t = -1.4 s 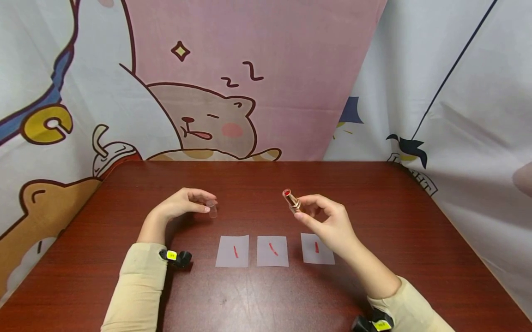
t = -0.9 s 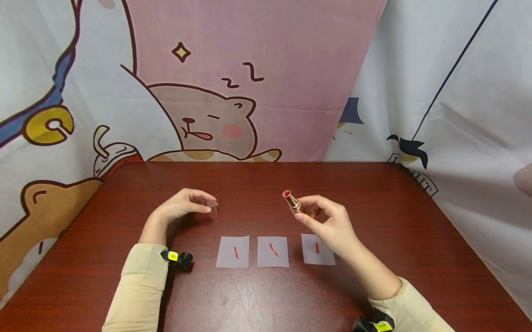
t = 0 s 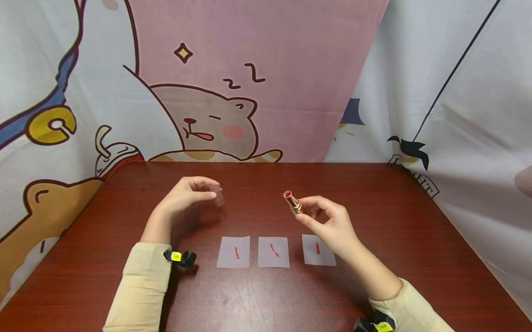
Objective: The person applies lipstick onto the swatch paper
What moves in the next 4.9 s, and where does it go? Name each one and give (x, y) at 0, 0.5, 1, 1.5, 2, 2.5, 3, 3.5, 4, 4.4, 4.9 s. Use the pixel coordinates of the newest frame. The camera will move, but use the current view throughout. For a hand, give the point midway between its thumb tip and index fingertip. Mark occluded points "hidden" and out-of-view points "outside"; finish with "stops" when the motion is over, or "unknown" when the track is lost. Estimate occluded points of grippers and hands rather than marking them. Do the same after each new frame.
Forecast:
clear lipstick cap: (218, 196) (223, 186) (232, 179) (246, 182) (257, 187) (265, 190) (271, 194) (275, 197) (280, 203) (283, 206) (285, 207)
left hand: (223, 191) (226, 180) (233, 174) (245, 177) (255, 181) (264, 185) (270, 187) (274, 192) (280, 198) (284, 200) (285, 204)

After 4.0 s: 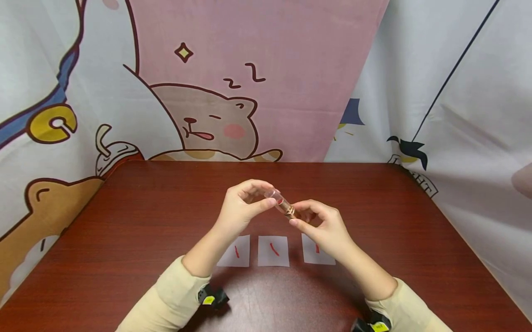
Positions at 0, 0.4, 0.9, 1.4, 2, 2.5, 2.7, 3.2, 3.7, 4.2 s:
gold lipstick tube: (288, 210) (288, 210) (288, 211) (288, 209) (286, 200) (282, 198) (281, 200) (282, 210) (281, 216) (281, 219)
clear lipstick cap: (280, 202) (283, 205) (285, 206) (284, 204) (284, 195) (280, 194) (280, 196) (282, 204) (281, 211) (282, 214)
left hand: (279, 197) (283, 199) (285, 204) (285, 200) (286, 191) (284, 190) (285, 191) (287, 199) (287, 205) (288, 209)
right hand: (298, 218) (298, 219) (298, 219) (297, 217) (296, 207) (289, 205) (289, 207) (287, 212) (286, 218) (287, 223)

